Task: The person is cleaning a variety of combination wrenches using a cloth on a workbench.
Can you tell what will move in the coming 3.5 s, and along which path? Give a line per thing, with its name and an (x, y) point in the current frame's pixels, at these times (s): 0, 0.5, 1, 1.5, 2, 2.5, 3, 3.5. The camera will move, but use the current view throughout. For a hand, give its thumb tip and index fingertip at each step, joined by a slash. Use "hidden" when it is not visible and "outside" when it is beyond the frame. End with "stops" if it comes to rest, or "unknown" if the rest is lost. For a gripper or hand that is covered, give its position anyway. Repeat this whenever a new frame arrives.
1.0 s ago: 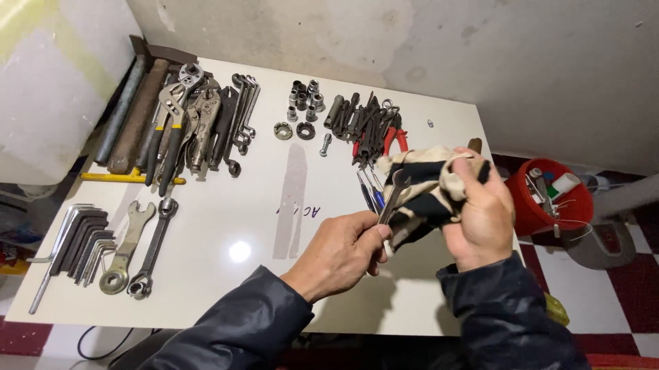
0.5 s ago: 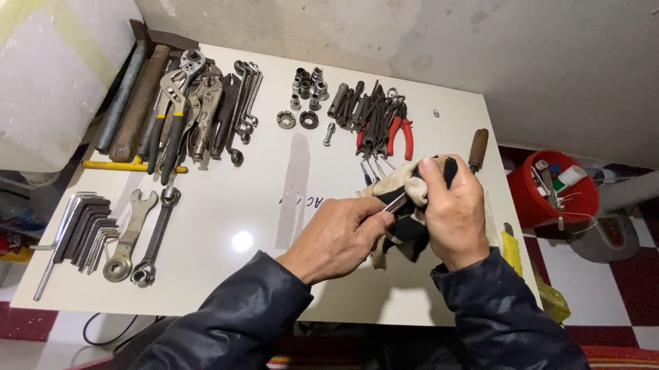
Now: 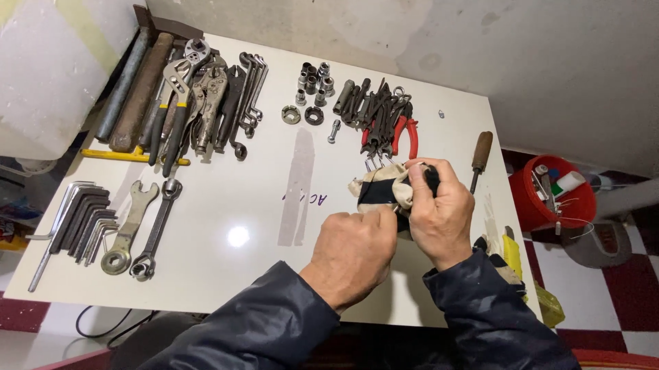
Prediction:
beige and black striped cloth: (391, 193) (403, 188) (422, 182) (406, 227) (411, 209) (399, 235) (393, 179) (421, 208)
small steel combination wrench: (395, 202) (392, 196) (406, 199) (391, 214) (391, 191) (355, 181) (377, 191) (400, 202)
left hand: (376, 232)/(376, 235) (388, 206)/(400, 211) (398, 214)/(407, 215) (376, 219)/(383, 225) (390, 202)/(381, 185) (363, 174)/(376, 193) (391, 189)/(402, 217) (389, 208)/(402, 216)
right hand: (418, 167)/(411, 165) (411, 179)/(421, 145) (459, 156)/(442, 138) (408, 197)/(408, 177) (435, 171)/(437, 165) (399, 183)/(402, 174) (411, 190)/(428, 147) (441, 172)/(440, 165)

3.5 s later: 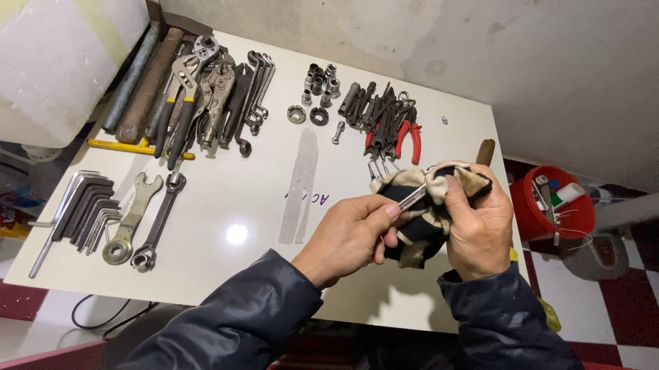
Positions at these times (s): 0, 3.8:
beige and black striped cloth: (426, 211) (412, 236)
small steel combination wrench: (406, 203) (161, 205)
left hand: (394, 209)/(407, 218) (157, 218)/(153, 216)
right hand: (448, 175)/(446, 168) (424, 188)/(414, 186)

